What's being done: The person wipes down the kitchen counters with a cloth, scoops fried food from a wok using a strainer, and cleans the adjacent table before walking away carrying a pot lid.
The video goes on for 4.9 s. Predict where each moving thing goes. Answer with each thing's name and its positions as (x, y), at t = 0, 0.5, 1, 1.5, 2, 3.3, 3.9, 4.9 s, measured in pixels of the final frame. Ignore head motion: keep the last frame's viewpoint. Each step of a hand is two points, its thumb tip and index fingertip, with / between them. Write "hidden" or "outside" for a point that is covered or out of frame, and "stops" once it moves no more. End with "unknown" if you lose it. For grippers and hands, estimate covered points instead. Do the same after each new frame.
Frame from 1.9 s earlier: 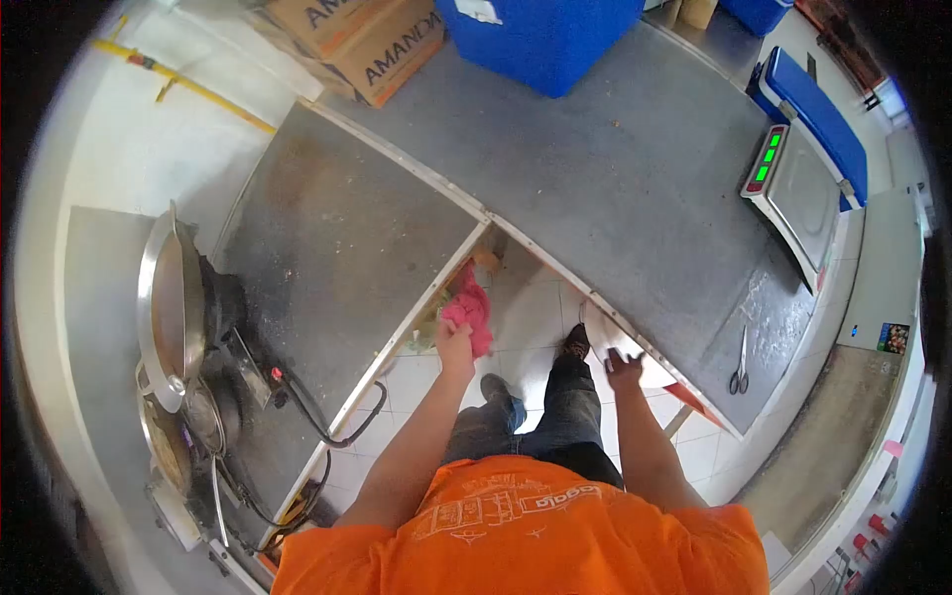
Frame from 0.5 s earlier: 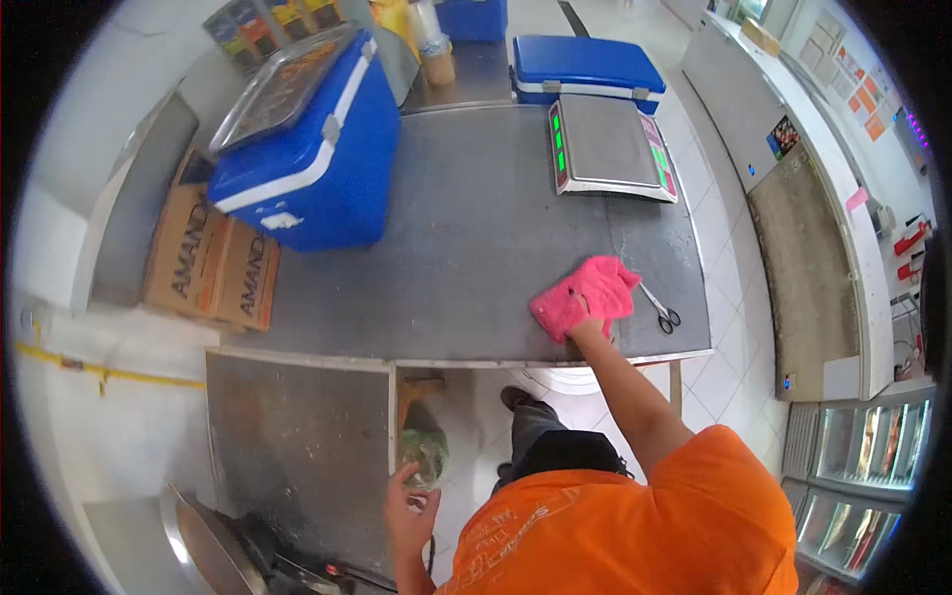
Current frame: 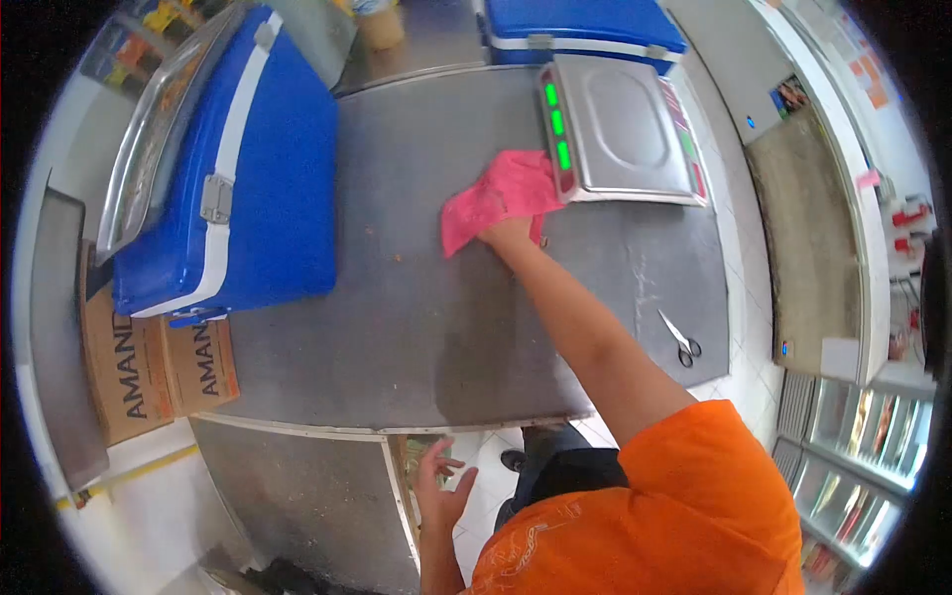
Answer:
pink cloth: (503, 198) (426, 115) (426, 438) outside (754, 403) (497, 542) (446, 547) (290, 442)
black-handled scissors: (681, 341) (681, 341) (681, 341) (681, 341) (681, 341) (530, 594) outside hidden
left hand: (474, 470)/(446, 445) (475, 592)/(471, 592) (488, 591)/(488, 586) (535, 580)/(529, 579) (600, 530)/(596, 516) (541, 593)/outside outside unknown
right hand: (469, 202)/(493, 179) (413, 149)/(416, 128) (439, 471)/(426, 461) outside (726, 445)/(730, 430) (481, 540)/(477, 543) (442, 556)/(416, 529) (314, 459)/(297, 456)

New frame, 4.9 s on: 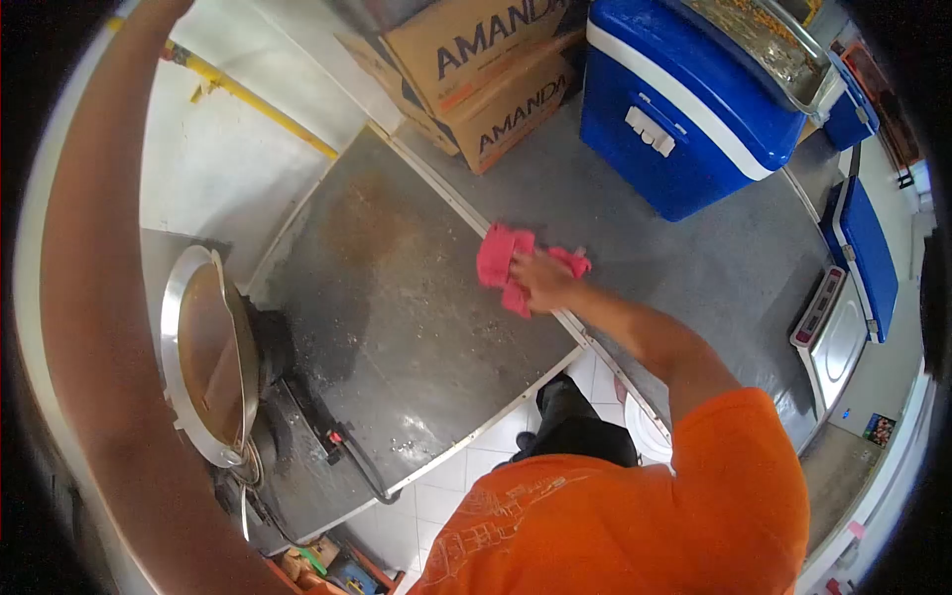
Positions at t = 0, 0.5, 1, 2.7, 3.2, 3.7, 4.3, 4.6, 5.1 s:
pink cloth: (518, 265) (444, 436) (451, 505) (437, 513) (574, 421) (554, 227) (341, 218) (315, 298) (395, 521)
left hand: outside (306, 448)/(296, 444) (424, 586)/(417, 584) (490, 574)/(477, 572) (533, 575)/(524, 573) (491, 566)/(480, 565) (479, 570)/(475, 569) (528, 577)/(521, 574) (517, 563)/(509, 559)
right hand: (522, 299)/(506, 279) (459, 467)/(449, 457) (461, 485)/(437, 486) (426, 509)/(420, 507) (580, 424)/(571, 406) (531, 238)/(539, 212) (325, 236)/(324, 215) (319, 316)/(303, 313) (406, 521)/(393, 527)

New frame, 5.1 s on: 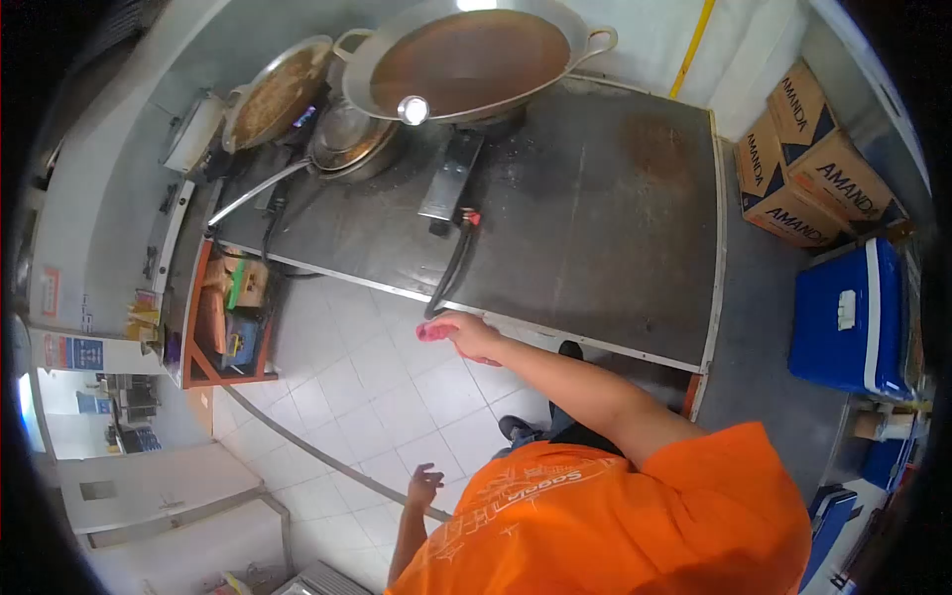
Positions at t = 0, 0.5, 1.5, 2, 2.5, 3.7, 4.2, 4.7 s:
pink cloth: (443, 330) (596, 264) (551, 152) (471, 177) (408, 323) (484, 313) (412, 391) (407, 421)
gas burner with red valve: (452, 173) (452, 173) (432, 176) (424, 157) (430, 150) (439, 164) (450, 173) (450, 173)
left hand: (440, 476)/(433, 466) (428, 482)/(422, 477) (433, 208)/(404, 199) (408, 198)/(378, 186) (375, 294)/(356, 286) (434, 209)/(406, 189) (349, 433)/(331, 413) (432, 551)/(424, 549)
right hand: (454, 340)/(434, 332) (604, 237)/(612, 222) (526, 136)/(528, 124) (458, 190)/(449, 181) (411, 316)/(394, 309) (473, 343)/(461, 332) (404, 381)/(394, 376) (373, 411)/(366, 407)

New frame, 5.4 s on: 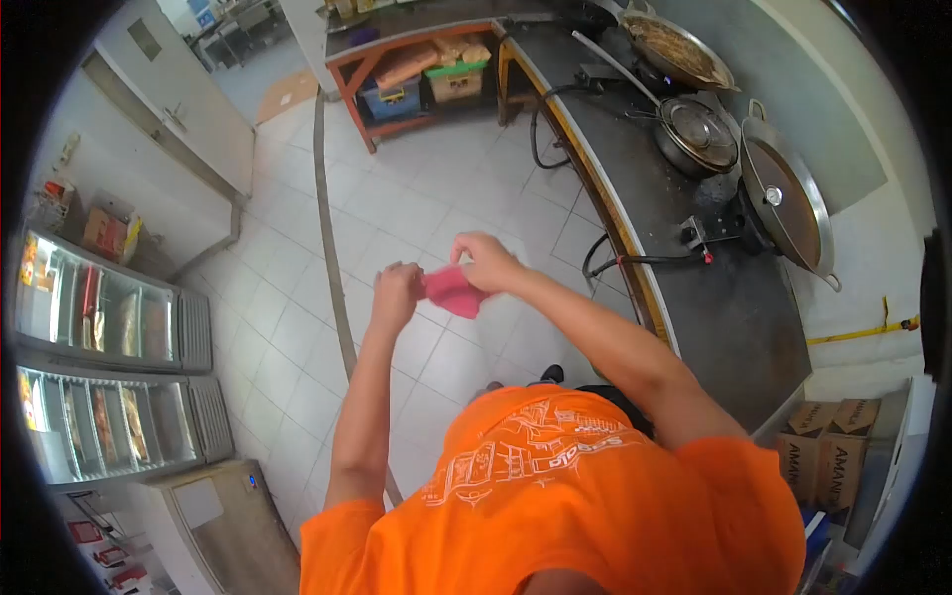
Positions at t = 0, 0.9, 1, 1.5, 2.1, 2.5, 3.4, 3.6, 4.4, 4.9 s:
pink cloth: (454, 290) (676, 248) (707, 262) (716, 224) (681, 210) (792, 293) (830, 303) (827, 308) (835, 321) (839, 321)
large steel wok of oil with thermometer: (787, 201) (787, 201) (787, 201) (787, 201) (787, 201) (787, 201) (789, 208) (792, 213) (793, 224) (791, 227)
gas burner with red valve: (716, 231) (716, 231) (716, 231) (716, 231) (716, 231) (716, 231) (706, 221) (701, 217) (712, 249) (730, 263)
left hand: (412, 277)/(415, 275) (661, 273)/(665, 258) (650, 257)/(654, 241) (596, 170)/(596, 163) (602, 156)/(606, 155) (671, 221)/(675, 201) (695, 232)/(693, 204) (690, 224)/(689, 197) (703, 261)/(702, 230) (722, 280)/(717, 247)
right hand: (462, 259)/(463, 251) (661, 240)/(661, 230) (689, 254)/(693, 248) (720, 212)/(735, 222) (692, 205)/(687, 204) (807, 295)/(803, 285) (838, 293)/(837, 296) (836, 299)/(835, 305) (842, 320)/(843, 318) (848, 319)/(846, 315)

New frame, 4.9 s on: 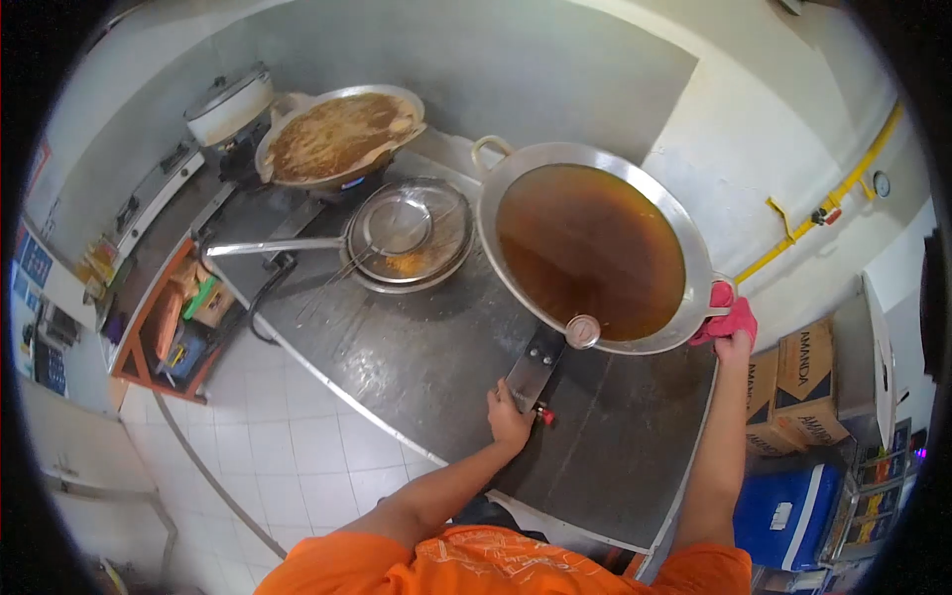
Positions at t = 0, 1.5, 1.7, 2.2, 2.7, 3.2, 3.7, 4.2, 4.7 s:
pink cloth: (726, 317) (403, 412) (399, 381) (465, 278) (502, 221) (415, 229) (401, 337) (452, 219) (402, 244)
long-handled strainer stacked with small sieve and steel bowl: (409, 234) (350, 252) (332, 262) (328, 273) stops
left hand: (529, 412)/(500, 380) (192, 313)/(186, 317) (176, 321)/(172, 326) (172, 330)/(175, 338) (165, 339)/(173, 342) (172, 327)/(176, 337) (172, 323)/(175, 338) (167, 340)/(174, 341) (172, 325)/(175, 335)
right hand: (737, 306)/(732, 300) (375, 393)/(418, 393) (390, 353)/(431, 364) (443, 245)/(488, 248) (476, 201)/(504, 198) (399, 236)/(401, 219) (374, 333)/(397, 311) (429, 212)/(441, 212) (384, 257)/(387, 236)

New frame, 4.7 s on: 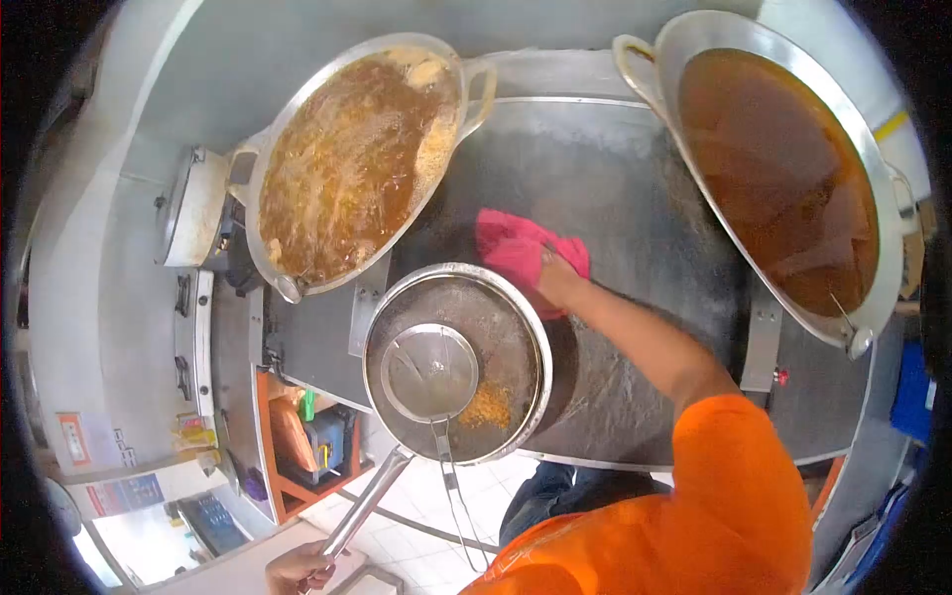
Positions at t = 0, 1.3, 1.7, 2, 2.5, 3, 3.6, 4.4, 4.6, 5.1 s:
pink cloth: (530, 254) (536, 283) (461, 320) (486, 408) (689, 503) (673, 550) (666, 549) (582, 428) (582, 428) (637, 358)
long-handled strainer stacked with small sieve and steel bowl: (457, 364) (602, 159) (603, 165) stops
left hand: (335, 560)/(344, 556) (421, 373)/(417, 362) (370, 440)/(365, 410) (366, 533)/(363, 517) outside (416, 574)/(422, 571) (428, 557)/(433, 552) (385, 524)/(393, 525) (388, 512)/(390, 508) (364, 483)/(370, 478)
right hand: (515, 286)/(502, 255) (485, 297)/(497, 270) (419, 347)/(404, 326) (471, 448)/(455, 434) (663, 538)/(673, 523) (667, 574)/(673, 566) (667, 593)/(672, 582) (738, 412)/(744, 412) (684, 457)/(693, 451) (621, 377)/(648, 362)

